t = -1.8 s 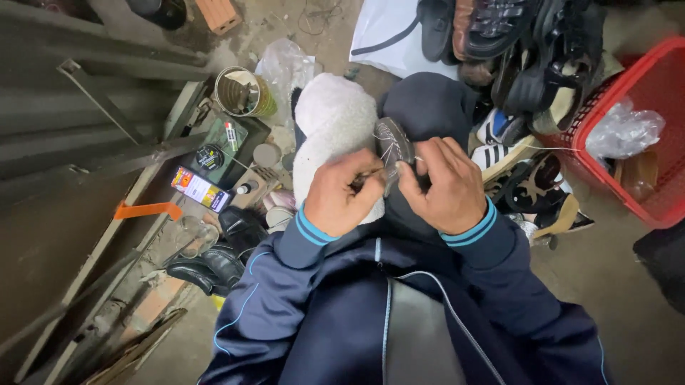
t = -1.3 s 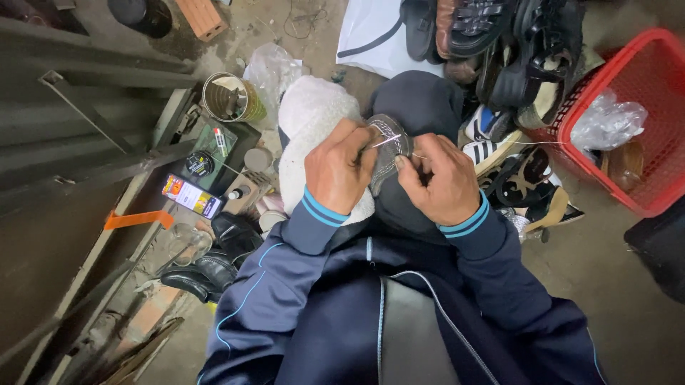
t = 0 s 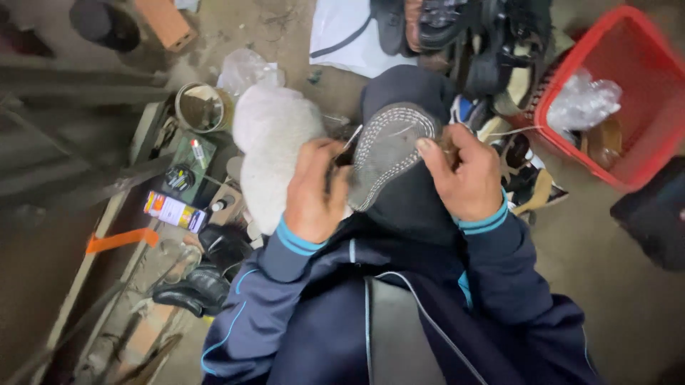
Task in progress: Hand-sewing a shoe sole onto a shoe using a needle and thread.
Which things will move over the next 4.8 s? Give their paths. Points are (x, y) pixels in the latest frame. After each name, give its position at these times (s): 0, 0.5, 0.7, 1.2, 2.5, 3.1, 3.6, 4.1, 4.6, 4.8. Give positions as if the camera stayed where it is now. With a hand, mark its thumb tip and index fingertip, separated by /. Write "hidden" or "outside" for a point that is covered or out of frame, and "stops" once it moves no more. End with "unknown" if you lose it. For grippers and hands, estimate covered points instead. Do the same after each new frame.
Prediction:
dark shoe sole with white stitching: (386, 153) (390, 152) (394, 152) (390, 153) (356, 166) (356, 164) (360, 163) (348, 168) stops
stitching awl needle: (351, 140) (401, 135) (403, 134) (387, 131) (339, 141) (351, 129) (299, 151) (292, 166) (315, 155) (333, 158)
white thread: (503, 132) (524, 123) (524, 124) (524, 124) (364, 141) (364, 135) (352, 135) (365, 147) (327, 138) (335, 144)
left hand: (346, 164)/(346, 150) (368, 165)/(389, 147) (369, 163)/(393, 146) (355, 164)/(380, 145) (328, 145)/(336, 141) (337, 137)/(328, 143) (324, 156)/(286, 165) (303, 165)/(292, 182) (323, 161)/(329, 165) (340, 178)/(336, 190)
right hand: (425, 142)/(443, 156) (415, 142)/(430, 153) (418, 142)/(429, 155) (403, 139)/(423, 154) (373, 143)/(365, 141) (374, 146)/(359, 113) (370, 138)/(359, 104) (398, 162)/(383, 169) (341, 162)/(351, 125) (347, 156)/(355, 136)

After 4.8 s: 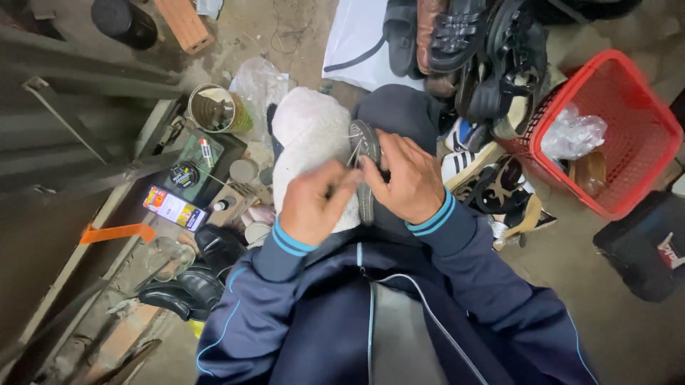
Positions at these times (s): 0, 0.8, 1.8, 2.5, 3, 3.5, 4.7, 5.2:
dark shoe sole with white stitching: (365, 166) (374, 165) (386, 169) (393, 162) (397, 171) (398, 171) (368, 178) (359, 180)
stitching awl needle: (352, 157) (363, 154) (359, 160) (373, 165) (369, 145) (413, 145) (369, 153) (346, 151)
white thread: (354, 144) (364, 133) (432, 135) (418, 167) (527, 148) (522, 149) hidden (395, 149)
left hand: (357, 176)/(352, 189) (362, 147)/(354, 148) (372, 153)/(374, 153) (386, 162)/(388, 160) (356, 166)/(370, 148) (382, 168)/(403, 153) (344, 160)/(368, 158) (321, 161)/(343, 155)
right hand: (365, 157)/(373, 138) (386, 153)/(401, 169) (474, 121)/(464, 127) (397, 172)/(414, 177) (432, 149)/(437, 178) (423, 152)/(430, 169) (373, 170)/(388, 176) (440, 133)/(435, 148)

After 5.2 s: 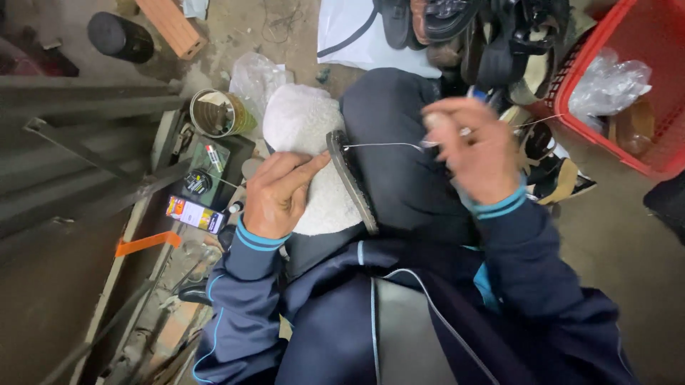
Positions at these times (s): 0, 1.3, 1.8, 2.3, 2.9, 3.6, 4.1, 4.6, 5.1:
stitching awl needle: (332, 154) (339, 151) (272, 187) (296, 174) (328, 161) (335, 159) (329, 162) (346, 166) (352, 158)
white thread: (385, 144) (363, 148) (355, 149) (377, 156) (373, 152) (388, 148) (364, 150) (389, 159) (379, 161)
left hand: (306, 168)/(330, 158) (336, 155)/(332, 161) (299, 184)/(265, 202) (305, 167)/(305, 184) (338, 169)/(330, 162) (334, 154)/(336, 156) (338, 161)/(339, 156) (334, 172)/(333, 165) (336, 169)/(337, 163)
right hand: (432, 122)/(429, 137) (374, 157)/(359, 127) (374, 152)/(364, 135) (400, 166)/(396, 167) (394, 162)/(396, 170) (423, 155)/(430, 168) (379, 152)/(363, 148) (424, 173)/(414, 175) (400, 161)/(392, 169)

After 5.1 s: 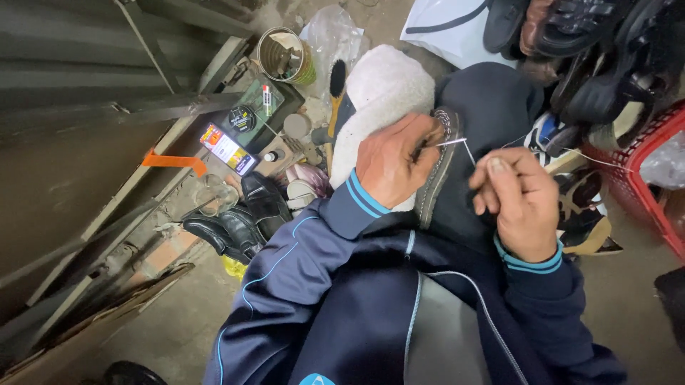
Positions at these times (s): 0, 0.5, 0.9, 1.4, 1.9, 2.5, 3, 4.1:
dark shoe sole with white stitching: (439, 168) (439, 167) (447, 162) (484, 191) (491, 185) (514, 178) (494, 182) (499, 176)
stitching awl needle: (448, 142) (451, 146) (448, 154) (477, 167) (481, 165) (465, 169) hidden hidden
white thread: (471, 155) (508, 157) (517, 159) (638, 161) (654, 156) (537, 150) (506, 142) (518, 138)
left hand: (425, 148)/(431, 142) (432, 144)/(434, 146) (441, 146)/(448, 140) (488, 169)/(490, 131) (492, 165)/(495, 128) (498, 180)/(493, 116) (474, 150)/(475, 126) (337, 83)/(343, 64)
right hand: (496, 161)/(481, 167) (449, 171)/(459, 154) (442, 167)/(463, 147) (503, 169)/(495, 166) (502, 169)/(495, 157) (522, 161)/(542, 140) (513, 154)/(511, 147) (522, 155)/(525, 147)

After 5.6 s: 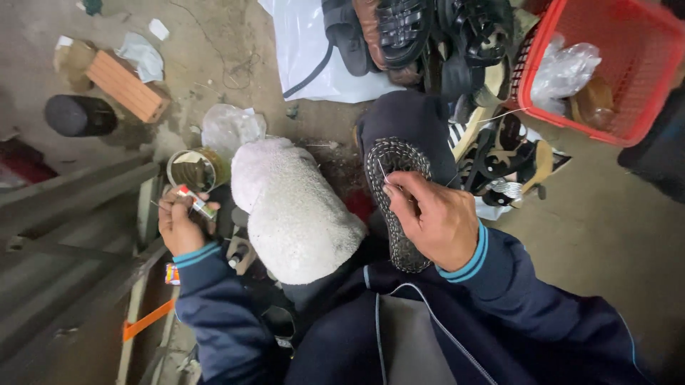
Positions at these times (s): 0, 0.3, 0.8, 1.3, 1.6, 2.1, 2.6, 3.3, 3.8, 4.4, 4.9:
dark shoe sole with white stitching: (398, 201) (403, 188) (423, 173) (427, 173) (424, 173) (419, 173) (422, 173) (418, 187) (395, 201) (378, 199) (395, 215)
stitching awl needle: (156, 204) hidden hidden hidden hidden hidden hidden hidden (190, 226) (168, 223) (193, 230)
white thread: (382, 170) (386, 176) (399, 179) (403, 178) (401, 179) (394, 178) (393, 182) (395, 194) (381, 187) (361, 186) (381, 213)
lighter with red button: (197, 202) (288, 198) (385, 173) (386, 173) (384, 173) (384, 165) (383, 166) (191, 210) (197, 227) (198, 221) (198, 221)
left hand: (189, 200)/(187, 192) (283, 209)/(288, 182) (359, 164)/(374, 178) (361, 165)/(358, 191) (360, 162)/(367, 187) (358, 161)/(351, 190) (352, 162)/(349, 189) (192, 209)/(186, 209) (206, 219)/(206, 224) (184, 212)/(175, 215) (343, 213)/(326, 190)
right hand: (394, 182)/(389, 182) (399, 195)/(393, 192) (409, 197)/(400, 191) (411, 198)/(400, 195) (409, 200)/(397, 198) (404, 201)/(390, 199) (405, 199)/(390, 199) (405, 197)/(398, 194) (391, 209)/(390, 205) (372, 207)/(369, 203) (399, 225)/(394, 223)

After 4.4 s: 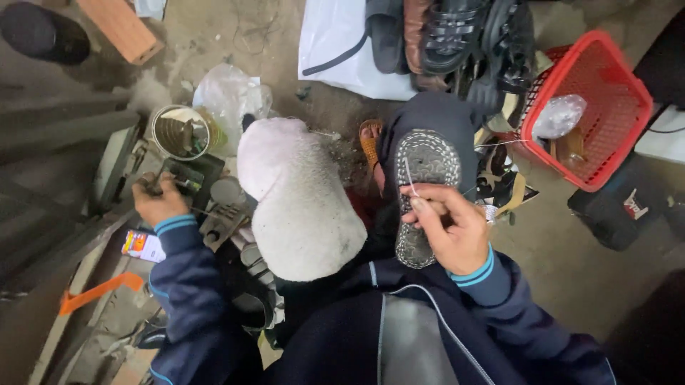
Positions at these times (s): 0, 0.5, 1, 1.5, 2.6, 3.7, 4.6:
dark shoe sole with white stitching: (425, 192) (437, 212) (474, 243) (444, 264) (424, 236) (421, 241) (385, 229)
stitching awl needle: (139, 182) (180, 195) (242, 214) (346, 246) (430, 221) (416, 228) (368, 196)
white thread: (409, 176) (423, 207) (615, 215) (581, 216) (503, 206) (491, 214) (445, 207)
left hand: (161, 173)/(149, 175) (390, 200)/(375, 173) (475, 276)/(466, 236) (353, 268)/(352, 249) (401, 257)/(423, 232) (392, 261)/(412, 238) (346, 222)/(368, 199)
right hand: (417, 200)/(413, 195) (440, 222)/(433, 219) (476, 282)/(485, 229) (459, 257)/(450, 236) (432, 236)/(435, 205) (421, 242)/(433, 211) (381, 237)/(389, 209)

